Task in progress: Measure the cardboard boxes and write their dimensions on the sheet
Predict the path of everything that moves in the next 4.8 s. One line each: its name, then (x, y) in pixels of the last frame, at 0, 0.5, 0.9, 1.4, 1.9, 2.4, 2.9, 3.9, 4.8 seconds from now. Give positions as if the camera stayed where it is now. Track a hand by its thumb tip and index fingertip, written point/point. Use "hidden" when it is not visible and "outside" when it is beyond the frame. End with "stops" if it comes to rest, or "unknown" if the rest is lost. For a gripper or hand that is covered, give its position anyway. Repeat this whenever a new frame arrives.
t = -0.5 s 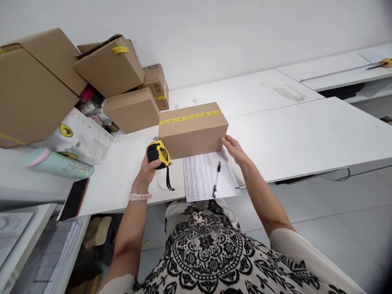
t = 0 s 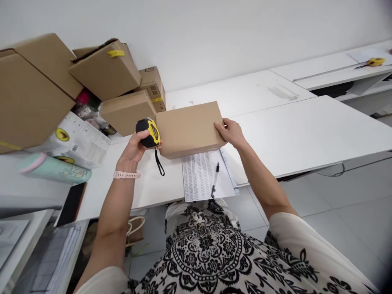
cardboard box with yellow tape stripe: (190, 129) (181, 122) stops
yellow and black tape measure: (148, 133) (168, 126) (182, 121) (170, 112) stops
black and clear pen: (215, 180) (215, 180) (217, 174) (222, 161) (216, 144) (234, 157) (219, 156) (202, 152) (202, 151)
printed paper sheet: (207, 175) (207, 175) (207, 175) (207, 170) (201, 160) (198, 158) stops
right hand: (215, 122)/(217, 127) (216, 156)/(221, 161) (219, 171)/(214, 171) (226, 170)/(228, 164) (218, 152)/(217, 148) (219, 145)/(213, 145) (208, 161)/(209, 161) (208, 162)/(213, 164) (208, 163)/(213, 164)

